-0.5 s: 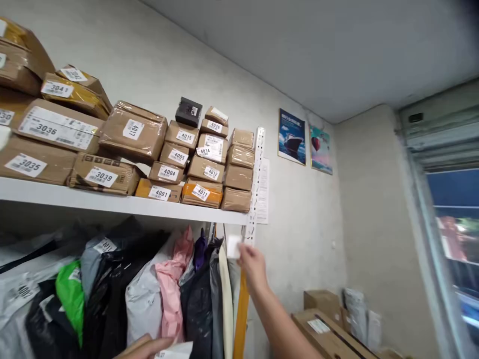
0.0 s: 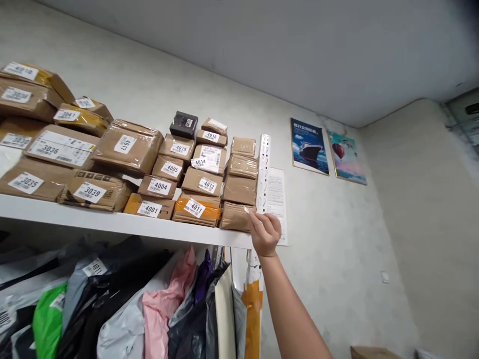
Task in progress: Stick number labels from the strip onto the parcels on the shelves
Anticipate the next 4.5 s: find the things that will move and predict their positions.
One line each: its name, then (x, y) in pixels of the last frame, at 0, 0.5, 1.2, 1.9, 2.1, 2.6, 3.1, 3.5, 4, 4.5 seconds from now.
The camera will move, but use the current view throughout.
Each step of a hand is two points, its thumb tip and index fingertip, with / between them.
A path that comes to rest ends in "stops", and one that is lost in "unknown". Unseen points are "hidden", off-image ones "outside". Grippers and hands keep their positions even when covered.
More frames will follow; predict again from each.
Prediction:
long strip of number labels: hidden hidden (173, 307) (225, 285) (233, 281) (238, 271) (231, 287) (236, 294) (236, 256) (224, 253)
white label 4018: (249, 211) (244, 194) (238, 220) stops
white label 4019: hidden hidden (195, 243) (229, 232) (232, 217) (241, 190) stops
white label 4020: hidden hidden (191, 262) (225, 248) (232, 233) (239, 213) (239, 199) (242, 191) (238, 175) (243, 166)
white label 4021: hidden hidden (184, 283) (226, 267) (235, 252) (239, 228) (238, 216) (242, 209) (239, 189) (235, 188)
white label 4022: hidden hidden (174, 308) (231, 286) (238, 271) (241, 245) (237, 234) (241, 229) (241, 203) (233, 203)
white label 4023: hidden hidden (164, 334) (230, 302) (234, 290) (238, 261) (235, 251) (241, 248) (241, 217) (229, 217)
right hand: (251, 216)/(245, 212) (247, 194)/(246, 197) (237, 229)/(236, 225) (235, 230)/(235, 228) (239, 215)/(237, 215) (246, 185)/(246, 184) (241, 202)/(239, 196) (246, 196)/(247, 193) (245, 172)/(243, 172) (242, 165)/(242, 166)

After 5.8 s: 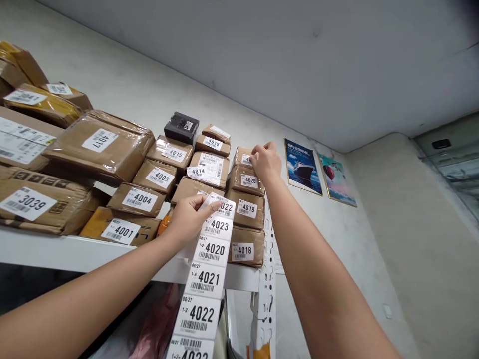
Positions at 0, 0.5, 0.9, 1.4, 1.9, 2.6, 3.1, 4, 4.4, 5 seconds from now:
long strip of number labels: (207, 277) (201, 277) (194, 277) (102, 307) (87, 303) (84, 304) (97, 319) outside hidden hidden
white label 4022: (223, 207) (210, 187) (195, 176) (191, 123) (183, 127) (179, 124) stops
white label 4023: (219, 226) (207, 209) (198, 196) (147, 254) (139, 251) (138, 220) (232, 133) (306, 281) hidden hidden
small brown parcel with blue-marked shipping label: (217, 134) (217, 134) (217, 134) (217, 134) (217, 134) (217, 134) (217, 134) (204, 269) hidden hidden
left hand: (221, 202)/(211, 213) (211, 185)/(207, 193) (202, 196)/(193, 202) (132, 259)/(119, 274) (121, 259)/(120, 268) (136, 223)/(145, 228) (128, 263)/(109, 279) (127, 314)/(142, 248) unknown
right hand: (252, 157)/(251, 152) (209, 188)/(213, 186) (204, 170)/(205, 173) (200, 120)/(201, 122) (190, 126)/(189, 122) (145, 220)/(146, 212) (223, 136)/(231, 133) (172, 312)/(260, 275) unknown

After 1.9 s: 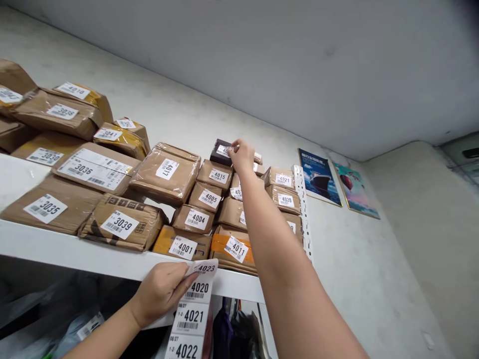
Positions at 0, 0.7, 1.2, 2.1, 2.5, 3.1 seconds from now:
long strip of number labels: (191, 314) (203, 315) (206, 329) outside hidden hidden
white label 4023: (204, 267) (209, 241) (276, 159) (393, 309) hidden hidden
small brown parcel with blue-marked shipping label: (257, 158) (257, 158) (257, 158) (277, 288) outside hidden
left hand: (194, 275)/(190, 282) (213, 244)/(211, 246) (199, 278)/(184, 292) (216, 326)/(214, 266) unknown
right hand: (230, 150)/(230, 146) (216, 240)/(214, 233) (269, 162)/(274, 159) (256, 327)/(350, 300) unknown

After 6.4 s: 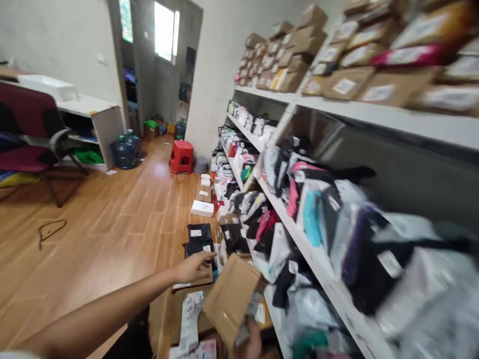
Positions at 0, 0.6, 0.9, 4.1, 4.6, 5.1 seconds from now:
small brown parcel with blue-marked shipping label: (231, 297) (26, 158) outside hidden hidden hidden
left hand: (216, 275)/(220, 255) outside outside unknown
right hand: (248, 298)/(237, 287) (30, 151)/(41, 154) outside unknown

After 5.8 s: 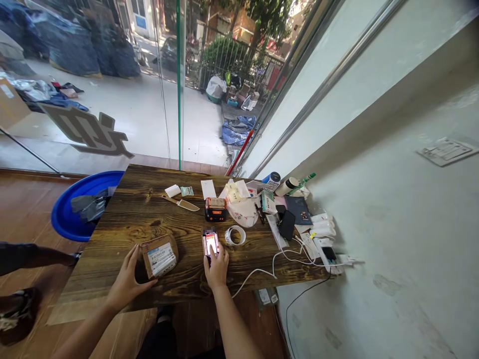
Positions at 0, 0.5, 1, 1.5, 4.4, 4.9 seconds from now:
small brown parcel with blue-marked shipping label: (160, 256) (160, 256) (162, 257) (169, 249) stops
smartphone with charging cable: (211, 245) (209, 248) (196, 278) (188, 289) hidden (169, 248)
taped brown cardboard parcel: hidden hidden outside outside (74, 209) (133, 215)
left hand: (154, 273)/(138, 243) (159, 273)/(135, 244) (159, 280)/(137, 252) (159, 288)/(139, 261) (78, 218)/(85, 189) (155, 200)/(127, 193)
right hand: (207, 257)/(209, 245) (202, 261)/(214, 246) (203, 270)/(197, 263) (206, 265)/(192, 270) unknown

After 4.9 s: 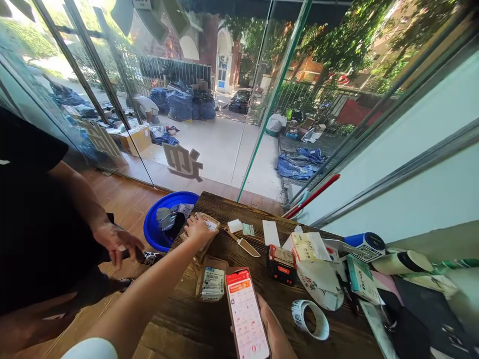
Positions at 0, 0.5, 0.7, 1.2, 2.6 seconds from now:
smartphone with charging cable: (246, 315) (233, 270) (233, 269) (234, 268) (253, 293)
taped brown cardboard parcel: (198, 237) (214, 238) stops
left hand: (216, 227)/(196, 213) (185, 262)/(184, 259) (197, 267)/(198, 262) (207, 262)/(210, 257) (235, 259)/(238, 270)
right hand: (265, 300)/(244, 289) (248, 250)/(231, 254) (239, 255)/(232, 253) (241, 253)/(234, 253) (263, 283)/(252, 272)

